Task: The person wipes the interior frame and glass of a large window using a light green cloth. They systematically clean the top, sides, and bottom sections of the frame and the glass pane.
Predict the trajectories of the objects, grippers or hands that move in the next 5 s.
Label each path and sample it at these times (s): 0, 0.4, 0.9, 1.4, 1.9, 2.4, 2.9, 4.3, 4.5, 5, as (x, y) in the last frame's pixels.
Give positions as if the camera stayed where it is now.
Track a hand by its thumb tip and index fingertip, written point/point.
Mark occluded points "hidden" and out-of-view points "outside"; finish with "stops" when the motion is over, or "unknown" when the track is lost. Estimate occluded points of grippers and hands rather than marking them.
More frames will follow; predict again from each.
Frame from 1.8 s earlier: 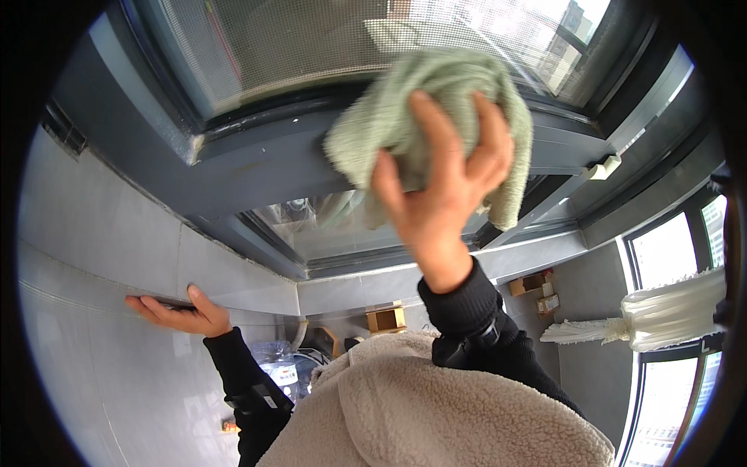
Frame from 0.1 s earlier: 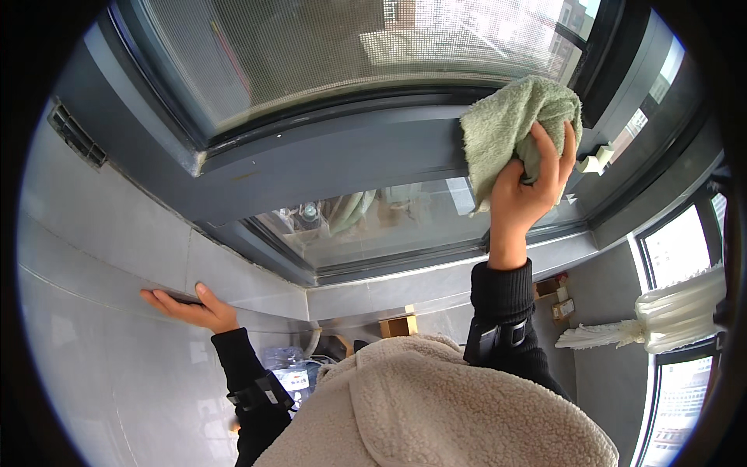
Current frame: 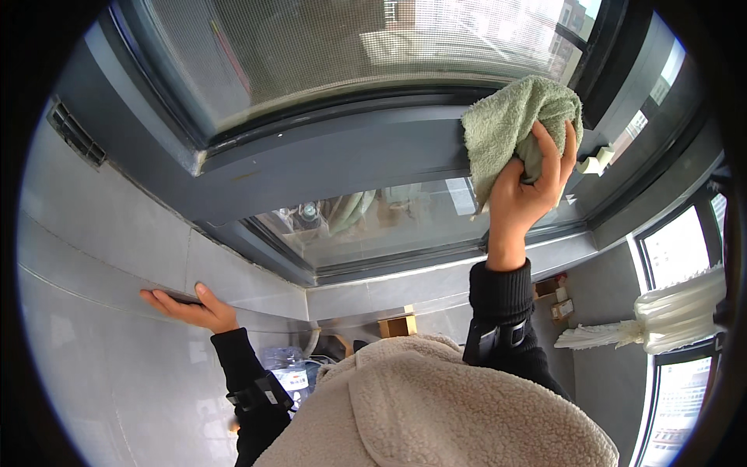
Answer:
light green cloth: (521, 131) (346, 146) (472, 147) (361, 178) (340, 197) (537, 140) (263, 158) (170, 141) (77, 79) (216, 193)
left hand: (197, 282)/(151, 287) (199, 284)/(153, 289) (199, 286)/(154, 289) (203, 289)/(157, 293) (203, 285)/(158, 288) (202, 287)/(159, 290) (206, 285)/(163, 287) (208, 129)/(72, 172) unknown
right hand: (520, 160)/(529, 118) (327, 209)/(305, 160) (456, 172)/(470, 141) (338, 204)/(328, 190) (347, 225)/(315, 210) (522, 149)/(543, 134) (241, 189)/(221, 181) (392, 251)/(386, 185) (421, 206)/(429, 151) (414, 204)/(420, 155)

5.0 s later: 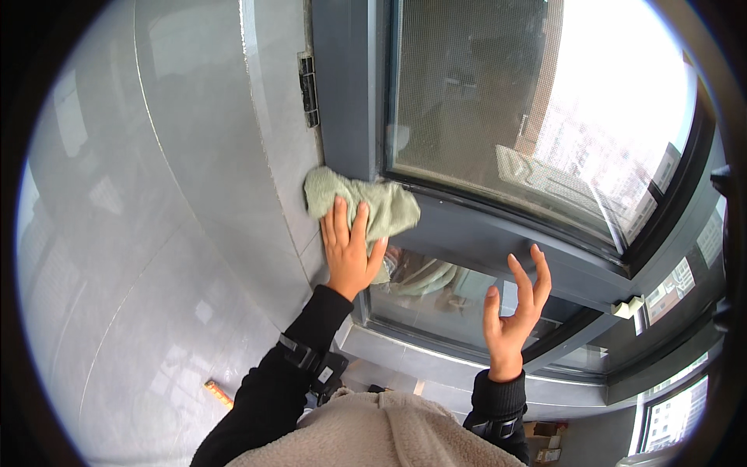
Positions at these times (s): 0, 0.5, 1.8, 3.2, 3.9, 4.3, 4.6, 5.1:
light green cloth: (362, 208) (359, 112) (394, 212) (568, 258) (488, 269) (556, 281) (475, 275) (581, 300)
left hand: (382, 231)/(364, 192) (391, 91)/(375, 42) (405, 220)/(413, 180) (390, 234)/(383, 198) (386, 234)/(374, 197) (390, 236)/(376, 197) (392, 235)/(373, 196) (398, 241)/(374, 197)
right hand: (492, 288)/(511, 257) (484, 283)/(498, 249) (507, 289)/(528, 263) (551, 260)/(572, 242) (479, 282)/(468, 267) (522, 292)/(547, 273) (472, 291)/(458, 274) (554, 305)/(576, 289)

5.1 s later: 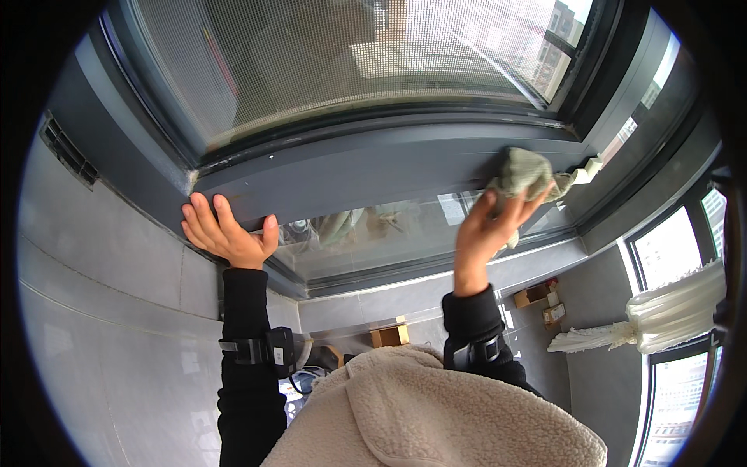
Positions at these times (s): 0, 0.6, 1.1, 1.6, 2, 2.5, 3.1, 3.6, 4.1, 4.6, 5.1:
light green cloth: (525, 182) (481, 175) (413, 180) (510, 186) (530, 198) (483, 205) (536, 193) (533, 198) (507, 204) (411, 221) (412, 226)
left hand: (272, 217)/(215, 191) (272, 212)/(212, 189) (325, 223)/(250, 190) (355, 190)/(298, 144) (346, 188)/(295, 147) stops
right hand: (494, 197)/(514, 172) (477, 196)/(470, 170) (410, 210)/(403, 181) (482, 203)/(495, 177) (524, 204)/(537, 186) (497, 213)/(505, 186) (523, 209)/(536, 189) (502, 211)/(522, 189) (477, 215)/(496, 199) (398, 243)/(402, 243) (374, 245)/(378, 238)

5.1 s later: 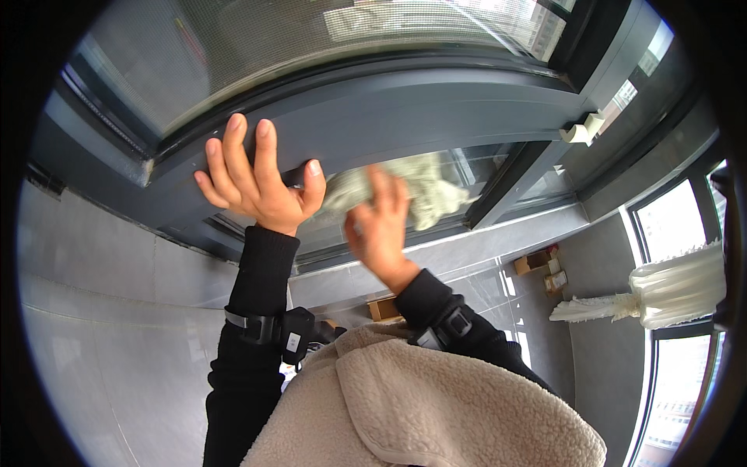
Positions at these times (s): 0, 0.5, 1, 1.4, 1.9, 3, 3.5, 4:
light green cloth: (394, 193) (484, 167) (373, 197) (337, 228) (82, 125) (313, 164) (253, 179) (174, 213)
left hand: (310, 157)/(262, 117) (312, 160)/(272, 117) (324, 167)/(290, 124) (343, 269)/(339, 236) unknown
right hand: (355, 215)/(359, 208) (455, 175)/(458, 162) (374, 212)/(361, 194) (351, 239)/(340, 218) (373, 215)/(367, 170) (474, 194)/(468, 172) (406, 124)/(442, 69) (421, 122)/(451, 76)

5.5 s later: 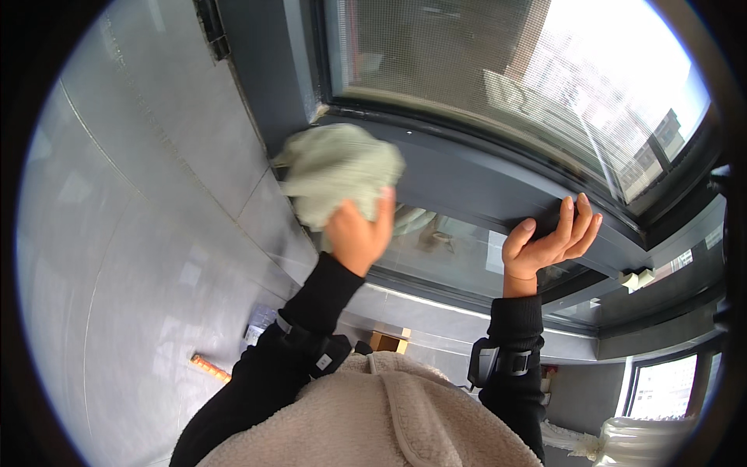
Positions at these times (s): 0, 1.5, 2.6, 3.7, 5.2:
light green cloth: (338, 173) (389, 185) (388, 203) (342, 177) (322, 180)
left hand: (388, 196)/(360, 176) (410, 219)/(392, 174) (383, 218)/(377, 188) (366, 190)/(338, 143) (347, 197)/(317, 162)

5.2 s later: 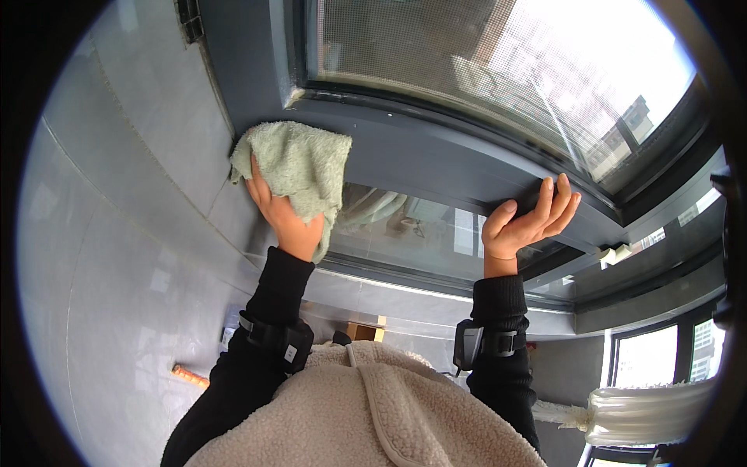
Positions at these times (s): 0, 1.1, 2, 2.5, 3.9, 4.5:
light green cloth: (294, 169) (301, 166) (331, 174) (351, 160) (492, 196) (329, 181)
left hand: (320, 185)/(289, 150) (330, 185)/(297, 143) (343, 183)/(313, 137) (345, 192)/(347, 144) (473, 224)/(501, 183) (341, 203)/(333, 162)
right hand: (512, 198)/(546, 176) (516, 199)/(548, 176) (515, 200)/(547, 177) (503, 198)/(529, 170) (576, 221)/(600, 202) (569, 220)/(595, 200)

